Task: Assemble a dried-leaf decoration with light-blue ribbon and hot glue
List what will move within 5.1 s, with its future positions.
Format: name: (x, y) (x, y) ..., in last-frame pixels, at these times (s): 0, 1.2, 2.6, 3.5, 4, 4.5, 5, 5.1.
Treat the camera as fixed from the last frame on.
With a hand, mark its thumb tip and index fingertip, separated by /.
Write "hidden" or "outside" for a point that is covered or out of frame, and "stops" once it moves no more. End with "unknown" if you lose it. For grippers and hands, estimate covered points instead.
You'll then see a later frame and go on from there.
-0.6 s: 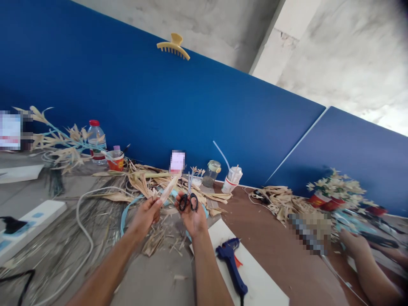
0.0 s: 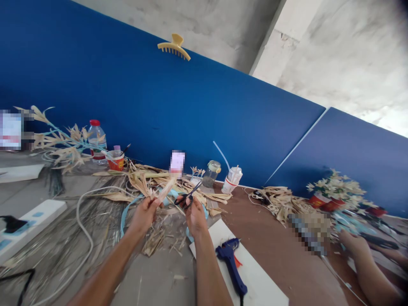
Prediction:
black-handled scissors: (190, 194) (180, 204) (185, 203) (170, 211) (169, 211) (172, 209) stops
left hand: (163, 200)/(160, 204) (162, 200)/(159, 197) (157, 197)/(154, 198) (158, 199)/(155, 200) (160, 200)/(159, 199) stops
right hand: (187, 198)/(185, 199) (177, 203)/(176, 198) (179, 204)/(181, 195) (167, 216)/(166, 207) (164, 216)/(163, 208) (166, 214)/(165, 207) stops

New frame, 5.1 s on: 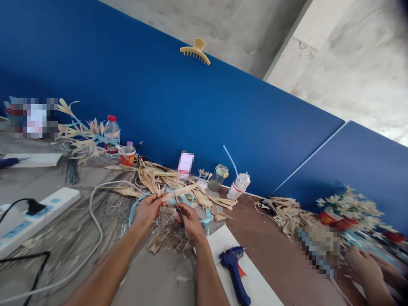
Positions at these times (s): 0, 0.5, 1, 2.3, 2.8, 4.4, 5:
black-handled scissors: (178, 209) (179, 209) (179, 210) (199, 200) (203, 199) (202, 198) (203, 201)
pale dried husk strip: (178, 190) (178, 191) (178, 191) (186, 201) (188, 203) (189, 204) (187, 206)
left hand: (165, 200)/(166, 196) (164, 200)/(165, 196) (165, 199)/(165, 196) (178, 207)/(172, 209) (168, 210)/(164, 209) unknown
right hand: (173, 213)/(172, 207) (174, 212)/(173, 207) (174, 212)/(172, 208) (192, 200)/(196, 196) (197, 198)/(199, 198) stops

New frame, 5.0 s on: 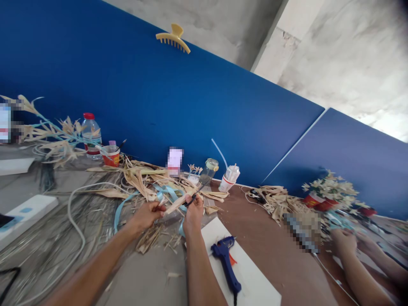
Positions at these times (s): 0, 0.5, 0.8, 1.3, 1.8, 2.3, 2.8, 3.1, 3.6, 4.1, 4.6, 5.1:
black-handled scissors: (193, 196) (191, 196) (191, 197) (191, 196) (197, 197) (184, 202) (178, 198) (173, 203) (159, 216) (156, 212) (158, 211) (160, 211)
pale dried husk strip: (177, 203) (175, 204) (175, 204) (175, 203) (174, 201) (179, 194) (159, 183) (153, 185) (140, 170) (143, 171) (156, 184) (160, 190)
left hand: (166, 214)/(165, 211) (166, 213)/(166, 211) (166, 213)/(166, 211) (166, 213)/(166, 211) (155, 207)/(164, 203) (158, 213)/(164, 206) (153, 196)/(151, 192) (146, 199)/(143, 197) (136, 198)/(133, 194) (138, 200)/(136, 195) (145, 199)/(143, 196) (149, 202)/(146, 200)
right hand: (188, 195)/(191, 193) (186, 196)/(190, 194) (186, 196)/(191, 194) (184, 196)/(188, 194) (197, 195)/(196, 194) (187, 198)/(177, 197) (178, 200)/(175, 196) (167, 207)/(168, 201) (156, 222)/(154, 209) (155, 222)/(153, 210) (156, 219)/(157, 210) (157, 219)/(157, 213)

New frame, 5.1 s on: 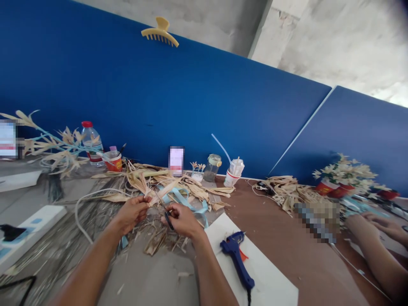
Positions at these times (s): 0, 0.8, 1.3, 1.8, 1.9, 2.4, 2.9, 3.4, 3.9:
black-handled scissors: (165, 212) (178, 197) (177, 198) (175, 203) (175, 203) (184, 195) (186, 198) (189, 195) (177, 210)
pale dried husk strip: (163, 191) (175, 195) (172, 193) (173, 195) (174, 193) (181, 188) (183, 191) (179, 190) (161, 184)
left hand: (153, 204)/(150, 202) (162, 214)/(164, 207) (161, 212)/(161, 206) (163, 214)/(163, 210) (164, 215)/(164, 210) (169, 206)/(167, 204) (174, 207)/(171, 208) (170, 203)/(165, 207) (151, 199)/(147, 204)
right hand: (162, 220)/(163, 214) (170, 200)/(176, 191) (170, 201)/(177, 191) (167, 202)/(174, 193) (168, 202)/(175, 193) (177, 197)/(185, 192) (180, 197)/(187, 194) (183, 197)/(188, 192) (173, 213)/(174, 208)

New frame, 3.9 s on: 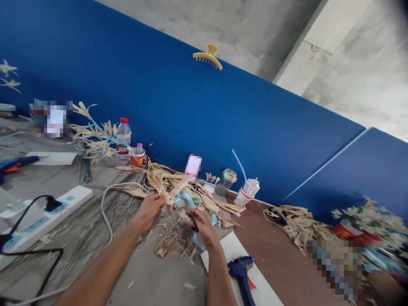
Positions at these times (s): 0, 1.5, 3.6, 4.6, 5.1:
black-handled scissors: (191, 217) (188, 220) (194, 207) (199, 204) (200, 204)
pale dried husk strip: (178, 187) (183, 197) (182, 211) (184, 206) (184, 206)
left hand: (168, 200)/(163, 204) (167, 206)/(164, 208) (178, 212)/(171, 217) (175, 205)/(172, 205) (174, 208)/(173, 205)
right hand: (187, 219)/(187, 214) (184, 223)/(184, 220) (186, 211)/(192, 202) (192, 206)/(197, 201) (193, 205)/(198, 200)

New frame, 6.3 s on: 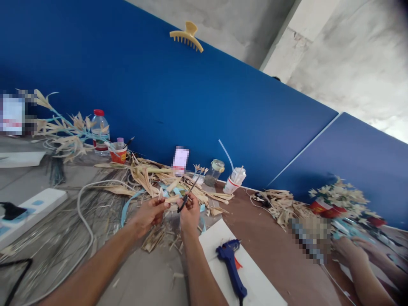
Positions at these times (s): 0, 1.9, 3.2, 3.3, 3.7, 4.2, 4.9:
black-handled scissors: (186, 196) (170, 211) (166, 215) stops
pale dried husk strip: (173, 199) (150, 191) stops
left hand: (170, 203)/(165, 204) (153, 190)/(149, 192) stops
right hand: (180, 199)/(185, 193) (166, 215)/(167, 210) (161, 220)/(163, 213) stops

